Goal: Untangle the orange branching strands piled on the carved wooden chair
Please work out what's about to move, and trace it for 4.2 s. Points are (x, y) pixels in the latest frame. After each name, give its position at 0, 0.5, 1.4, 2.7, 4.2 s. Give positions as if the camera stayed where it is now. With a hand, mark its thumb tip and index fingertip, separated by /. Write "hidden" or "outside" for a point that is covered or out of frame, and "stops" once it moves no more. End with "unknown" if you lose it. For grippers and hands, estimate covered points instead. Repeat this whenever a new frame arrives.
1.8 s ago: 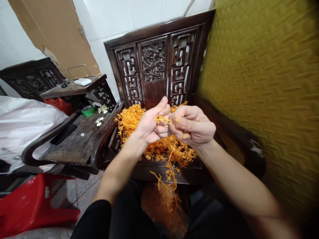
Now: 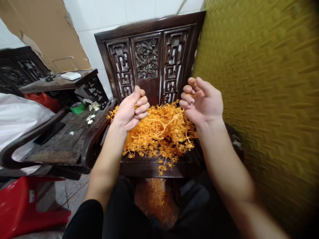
orange branching strand: (170, 121) (171, 98) (153, 98) (159, 88) (164, 106)
left hand: (142, 81)/(142, 97) (174, 134)/(168, 140) (159, 102)/(160, 107) (168, 106)/(162, 114) (159, 104)/(159, 105)
right hand: (195, 74)/(187, 82) (233, 75)/(214, 76) (155, 110)/(160, 113) (165, 102)/(170, 99) (157, 116)/(161, 114)

